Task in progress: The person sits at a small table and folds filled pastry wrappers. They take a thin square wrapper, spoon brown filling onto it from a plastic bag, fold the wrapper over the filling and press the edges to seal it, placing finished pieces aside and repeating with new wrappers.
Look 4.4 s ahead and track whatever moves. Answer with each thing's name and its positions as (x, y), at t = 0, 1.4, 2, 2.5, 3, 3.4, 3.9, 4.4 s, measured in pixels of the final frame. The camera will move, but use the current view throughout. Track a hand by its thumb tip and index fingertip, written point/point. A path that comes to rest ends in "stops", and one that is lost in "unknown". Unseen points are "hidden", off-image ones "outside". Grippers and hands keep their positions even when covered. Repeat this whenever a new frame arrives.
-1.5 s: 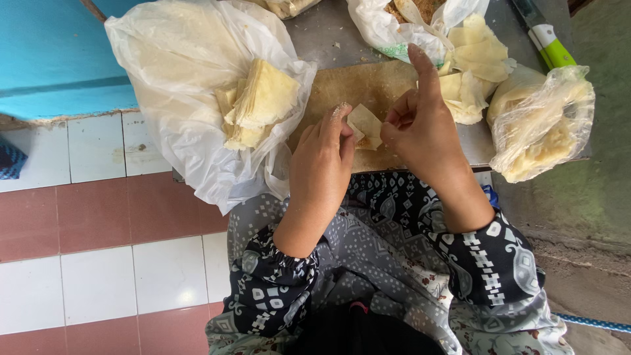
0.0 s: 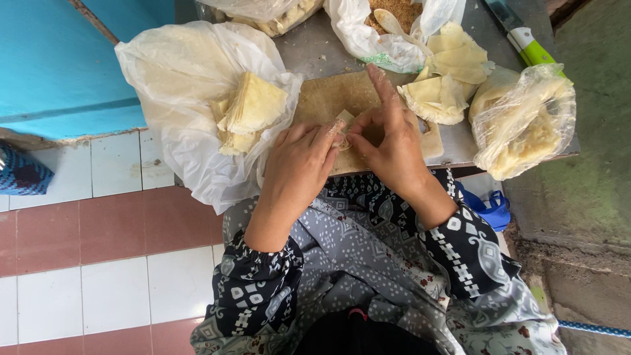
left hand: (337, 148)/(340, 121) (333, 135)/(332, 117) (338, 137)/(338, 126) (344, 133)/(343, 121) stops
right hand: (353, 137)/(377, 66) (357, 138)/(359, 85) (355, 141)/(355, 90) (356, 131)/(370, 71) (372, 129)/(374, 95) (353, 140)/(357, 95) (352, 138)/(358, 92) (349, 140)/(358, 85)

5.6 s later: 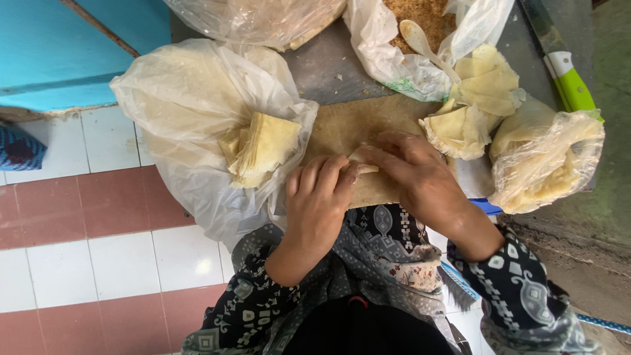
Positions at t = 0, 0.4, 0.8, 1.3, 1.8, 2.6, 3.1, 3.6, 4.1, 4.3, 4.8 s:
thin pastry wrapper: (361, 163) (361, 163) (354, 158) (352, 161) (355, 160) (345, 140) hidden hidden hidden hidden hidden
thin pastry wrapper: hidden hidden hidden hidden hidden hidden hidden hidden hidden (449, 137) (432, 137)
left hand: (350, 178)/(352, 163) (346, 181)/(351, 162) (350, 169)/(345, 160) (348, 169)/(346, 156) (347, 167)/(349, 137) (260, 205)/(195, 205) (212, 222)/(148, 217) (400, 182)/(404, 168) (411, 148)/(407, 134) (431, 121)/(434, 109) (410, 115)/(432, 117)
right hand: (392, 176)/(365, 147) (411, 168)/(380, 131) (363, 172)/(365, 142) (358, 170)/(364, 128) (366, 166)/(377, 126) (350, 136)/(360, 85) unknown

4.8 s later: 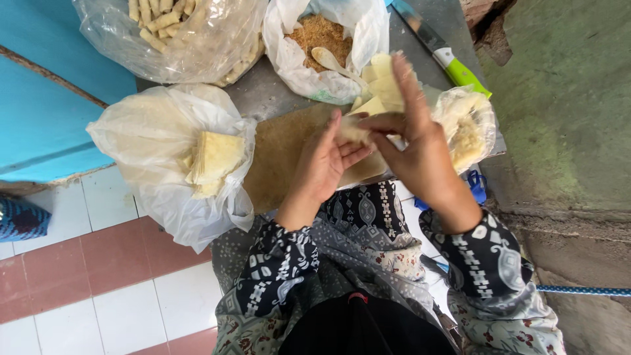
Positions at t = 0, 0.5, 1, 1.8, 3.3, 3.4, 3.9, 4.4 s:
thin pastry wrapper: (352, 130) (313, 145) (312, 170) (296, 163) stops
left hand: (334, 117)/(360, 117) (308, 145)/(313, 119) (318, 173)/(290, 118) (285, 171)/(273, 148) (283, 171)/(272, 170) (283, 172)/(271, 169) (282, 173)/(271, 164) (285, 172)/(278, 171)
right hand: (378, 134)/(410, 60) (386, 105)/(425, 49) (325, 168)/(336, 93) (467, 191)/(462, 158) (436, 188)/(446, 179) (436, 189)/(443, 181) (364, 183)/(347, 167) (331, 167)/(297, 142)

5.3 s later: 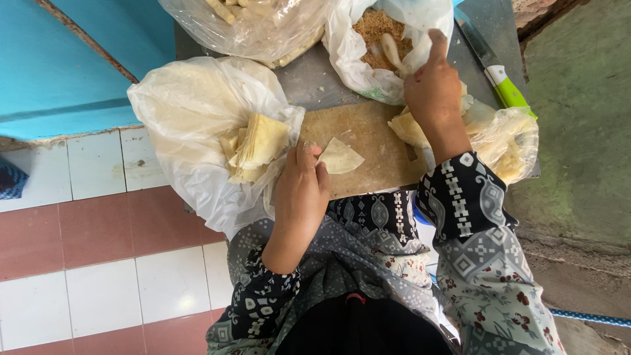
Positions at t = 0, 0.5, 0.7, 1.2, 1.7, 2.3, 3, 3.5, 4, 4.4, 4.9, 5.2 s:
small cream plastic spoon: (392, 52) (390, 50) (384, 43) (387, 47) (363, 156) (344, 171) (376, 59) (378, 51) stops
left hand: (321, 166)/(315, 152) (323, 167)/(313, 143) (323, 166)/(311, 140) (319, 165)/(305, 137) (321, 167)/(303, 137) (326, 167)/(301, 133) (333, 166)/(313, 128) (333, 169)/(314, 127) (333, 169)/(331, 148) (332, 183)/(331, 168) (334, 165)/(328, 162) (332, 165)/(327, 160)
right hand: (412, 76)/(433, 26) (422, 51)/outside (408, 40)/outside (406, 55)/(446, 17) (409, 172)/(439, 138) (368, 221)/(332, 202) (392, 95)/(394, 53) (355, 157)/(367, 99) (348, 166)/(345, 114) (348, 183)/(330, 158) (345, 163)/(361, 110) (342, 162)/(343, 111)

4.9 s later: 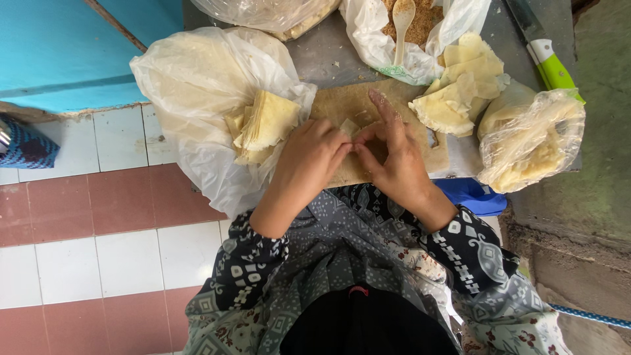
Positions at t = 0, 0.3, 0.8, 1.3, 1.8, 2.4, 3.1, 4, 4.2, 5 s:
small stack of pastry wrappers: (443, 110) (443, 110) (443, 110) (443, 110) (443, 110) (443, 110) (443, 110) (443, 110) (443, 110) (449, 98)
left hand: (347, 148)/(341, 145) (344, 148)/(339, 143) (343, 142)/(336, 140) (338, 147)/(340, 128) (343, 144)/(341, 114) (341, 141)/(338, 110) (339, 135)/(339, 100) (219, 178)/(147, 164) (252, 181)/(223, 167) (447, 106)/(441, 97)
right hand: (358, 147)/(378, 89) (355, 146)/(358, 90) (355, 145)/(368, 84) (351, 148)/(356, 100) (347, 147)/(355, 92) (351, 144)/(359, 94) (350, 140)/(350, 92) unknown

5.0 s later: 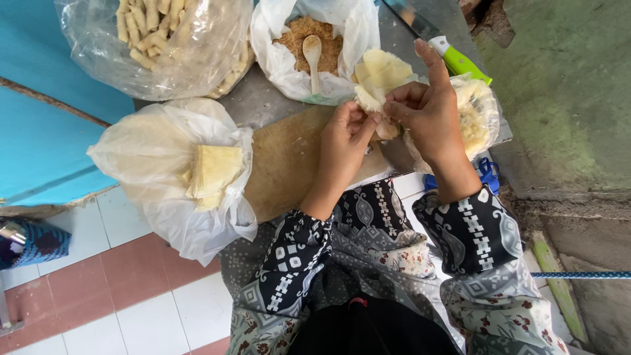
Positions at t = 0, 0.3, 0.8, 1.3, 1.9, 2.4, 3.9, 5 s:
thin pastry wrapper: hidden (376, 104) (434, 60) (348, 122) (329, 160) (314, 190) (302, 170) (292, 169)
thin pastry wrapper: hidden hidden hidden hidden hidden hidden (377, 87) (345, 187)
small stack of pastry wrappers: (376, 106) (383, 116) (371, 114) (372, 101) (371, 112) (359, 121) stops
left hand: (375, 114)/(369, 107) (374, 117)/(372, 114) (357, 114)/(341, 92) (336, 134)/(339, 126) (349, 126)/(348, 109) (298, 185)/(309, 164) (281, 164)/(277, 155) (335, 198)/(330, 177)
right hand: (389, 107)/(420, 46) (392, 96)/(426, 43) (451, 60)/(484, 21) (368, 114)/(383, 76) (392, 122)/(428, 84) (330, 183)/(348, 127) (397, 87)/(400, 33) (346, 173)/(343, 120)

